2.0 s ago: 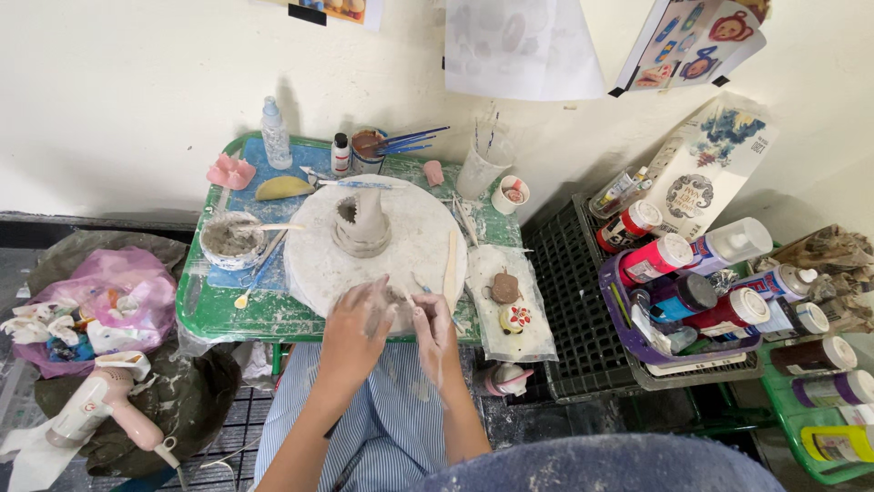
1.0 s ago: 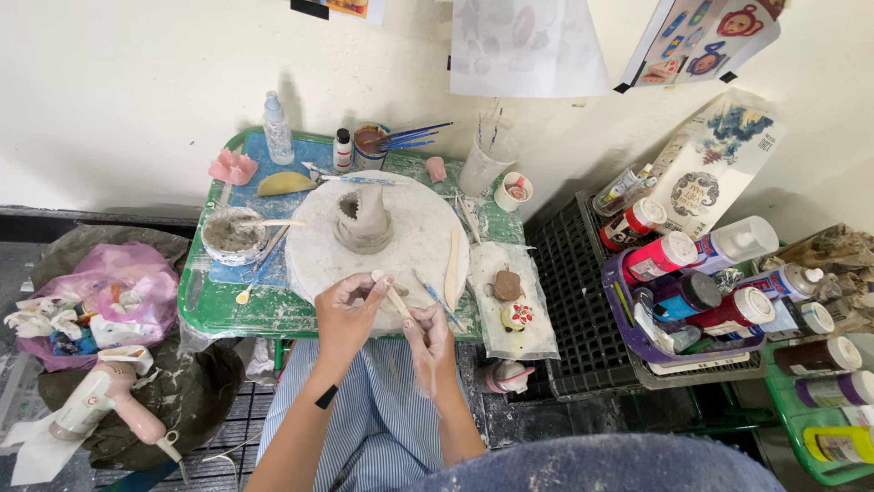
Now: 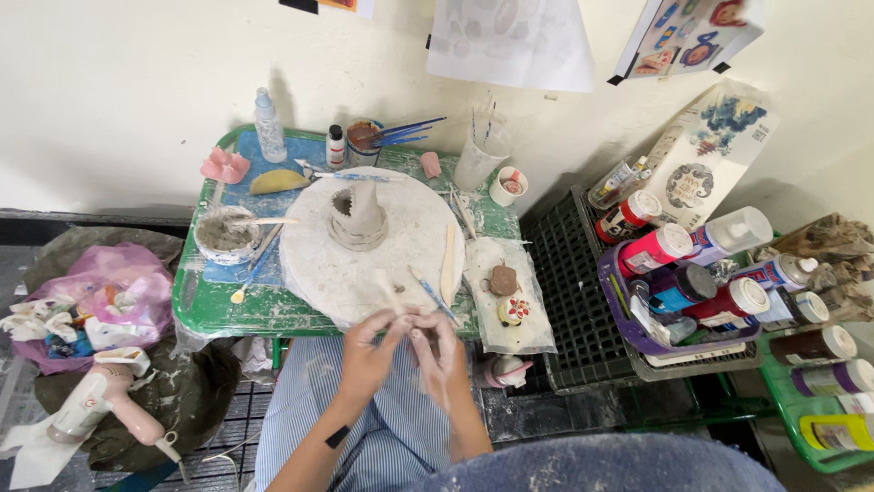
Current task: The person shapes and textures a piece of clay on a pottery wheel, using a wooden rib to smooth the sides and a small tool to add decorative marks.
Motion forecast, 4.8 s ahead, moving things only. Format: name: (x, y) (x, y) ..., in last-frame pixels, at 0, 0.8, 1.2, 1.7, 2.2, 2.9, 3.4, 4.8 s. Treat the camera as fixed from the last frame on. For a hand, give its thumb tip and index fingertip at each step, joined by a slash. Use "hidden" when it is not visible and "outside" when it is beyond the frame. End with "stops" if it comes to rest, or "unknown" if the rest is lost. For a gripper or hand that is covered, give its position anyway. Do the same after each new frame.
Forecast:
flat wooden modeling stick: (392, 297) (340, 279) (351, 266) (320, 254) (390, 270) (370, 270) (328, 312) (320, 300)
blue double-ended sculpting tool: (433, 294) (414, 302) (420, 316) (435, 313) (426, 239) (433, 244) stops
left hand: (405, 323)/(412, 313) (368, 309)/(362, 300) (395, 299)/(369, 292) (367, 280)/(344, 280) (376, 294)/(368, 281) (365, 292)/(362, 274) (334, 338)/(346, 333) (313, 338)/(312, 311)
right hand: (416, 329)/(417, 323) (447, 321)/(441, 306) (440, 330)/(433, 317) (453, 325)/(446, 310) (434, 255)/(434, 241) (390, 288)/(392, 280) (436, 272)/(420, 290) (443, 296)/(447, 278)

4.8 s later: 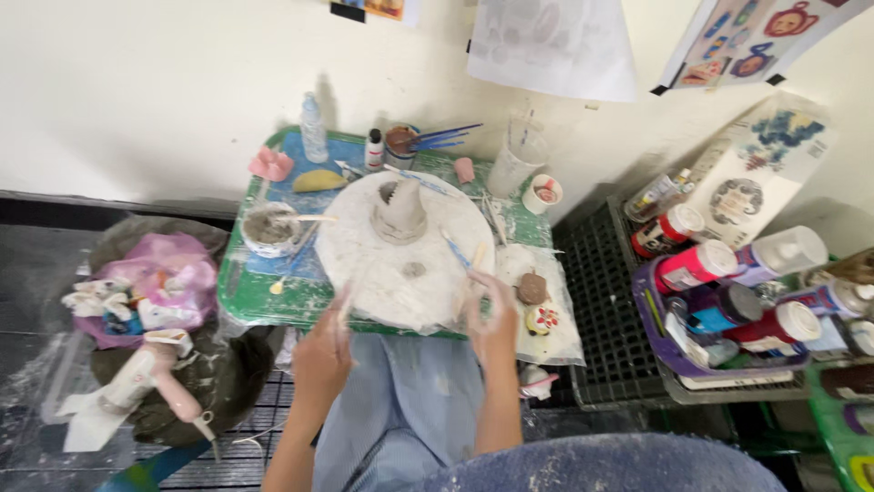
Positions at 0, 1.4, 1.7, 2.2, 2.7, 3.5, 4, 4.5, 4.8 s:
flat wooden modeling stick: (350, 291) (286, 259) (393, 294) (403, 273) (417, 270) (352, 279) (289, 272) (289, 257) (291, 258)
left hand: (341, 327)/(342, 301) (292, 305)/(304, 308) (382, 323)/(392, 323) (390, 297)/(395, 310) (403, 290)/(405, 304) (339, 297)/(346, 322) (287, 299)/(305, 311) (309, 295)/(295, 290) (301, 296)/(317, 302)
right hand: (470, 297)/(474, 279) (498, 301)/(488, 282) (491, 294)/(483, 284) (492, 223)/(493, 220) (507, 192)/(513, 198) (487, 193)/(487, 186) (457, 161)/(454, 153) (485, 279)/(484, 269) (491, 302)/(491, 293)

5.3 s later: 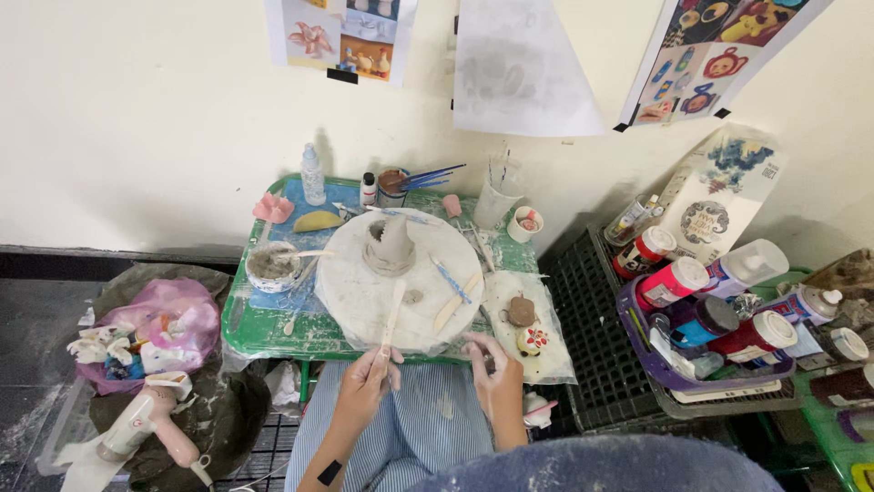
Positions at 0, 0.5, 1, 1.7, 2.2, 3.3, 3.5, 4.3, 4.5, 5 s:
flat wooden modeling stick: (392, 317) (385, 322) (388, 326) (389, 317) (403, 324) (414, 319) (414, 321) (401, 318) (428, 326) (395, 321)
curved wooden clay knife: (456, 303) (456, 303) (442, 315) (468, 303) (417, 350) (413, 345) (420, 343) (427, 325) (436, 333) (429, 336)
left hand: (383, 352)/(401, 360) (380, 358)/(397, 357) (381, 361)/(401, 359) (382, 355)/(401, 352) (400, 352)/(400, 353) (408, 348)/(408, 347) (406, 349)/(410, 351) (395, 348)/(400, 350) (416, 357)/(411, 346) (390, 352)/(392, 351)
right hand: (473, 347)/(470, 336) (443, 286)/(449, 264) (453, 317)/(445, 304) (457, 294)/(465, 290) (433, 364)/(429, 349) (432, 360)/(432, 358) (435, 353)/(434, 349) (441, 342)/(440, 335) (442, 344)/(440, 336) (432, 340)/(429, 328)

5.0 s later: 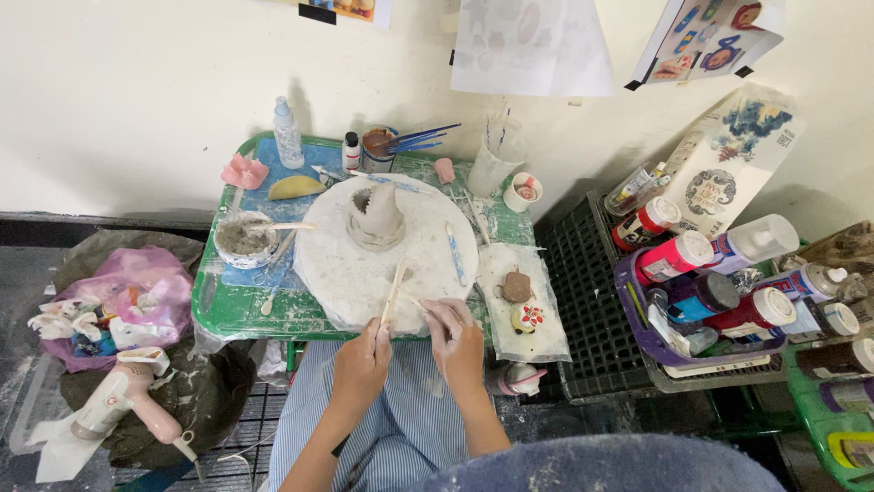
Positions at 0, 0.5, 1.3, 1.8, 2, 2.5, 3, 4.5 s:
flat wooden modeling stick: (391, 297) (384, 294) (398, 287) (398, 283) (401, 286) (404, 282) (401, 291) (383, 277)
curved wooden clay knife: (426, 312) (441, 320) (413, 292) (398, 308) (407, 294) (398, 304) (413, 283) (410, 318)
left hand: (386, 328)/(388, 327) (376, 330)/(378, 324) (395, 326)/(386, 323) (386, 321)/(387, 313) (391, 320)/(391, 315) (389, 316)/(392, 305) (392, 315)/(394, 301) (368, 314)/(363, 300)
right hand: (429, 315)/(425, 304) (439, 322)/(437, 305) (428, 306)/(422, 293) (418, 324)/(413, 316) (419, 306)/(415, 297) (414, 318)/(409, 310) (421, 297)/(420, 291) (414, 324)/(415, 314)

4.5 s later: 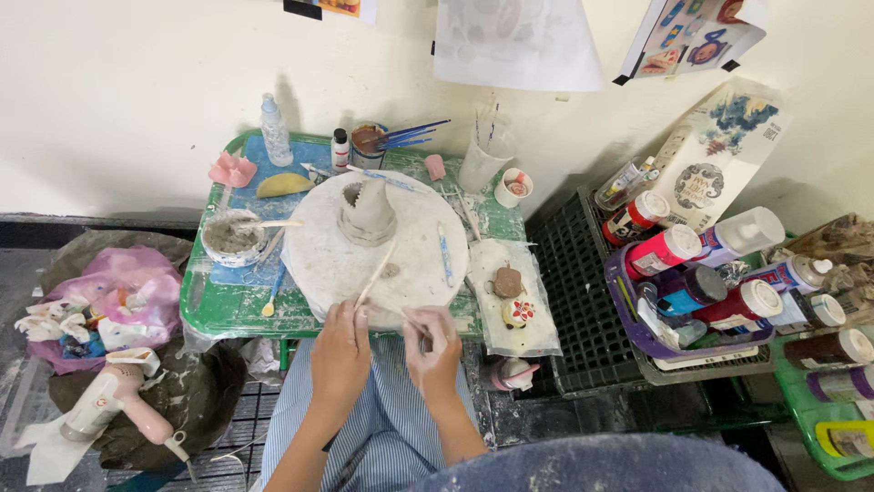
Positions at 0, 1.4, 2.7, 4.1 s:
flat wooden modeling stick: (376, 275) (391, 276) (387, 285) (388, 293)
curved wooden clay knife: (403, 316) (395, 298) (405, 302) (418, 279)
left hand: (361, 313)/(355, 298) (365, 318)/(365, 294) (376, 316)/(378, 293) (374, 308)/(376, 298)
right hand: (408, 322)/(409, 311) (401, 310)/(405, 309) (414, 318)/(413, 301) (425, 290)/(421, 282)

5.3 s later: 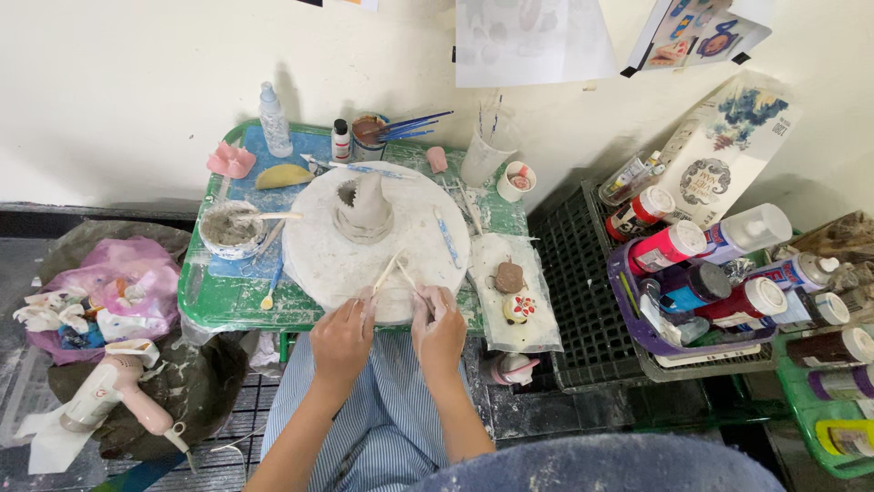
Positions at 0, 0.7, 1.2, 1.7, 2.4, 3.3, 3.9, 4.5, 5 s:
flat wooden modeling stick: (385, 273) (392, 286) (380, 279) (372, 281) (384, 284) (375, 284) (381, 282) (330, 267) (318, 262)
curved wooden clay knife: (411, 282) (398, 290) (394, 301) (403, 276) (431, 276) (434, 269) (399, 283) (435, 258) (436, 237)
left hand: (370, 309)/(365, 295) (378, 313)/(371, 298) (362, 310)/(359, 291) (357, 307)/(353, 292) (367, 313)/(361, 298) (358, 313)/(356, 296) (368, 312)/(364, 296) (323, 306)/(310, 286) (310, 295)/(299, 276)
right hand: (419, 296)/(420, 292) (409, 307)/(410, 303) (403, 311)/(404, 306) (413, 293)/(413, 284) (428, 282)/(429, 273) (438, 280)/(440, 274) (411, 297)/(410, 292) (445, 280)/(445, 260) (392, 282)/(388, 268)

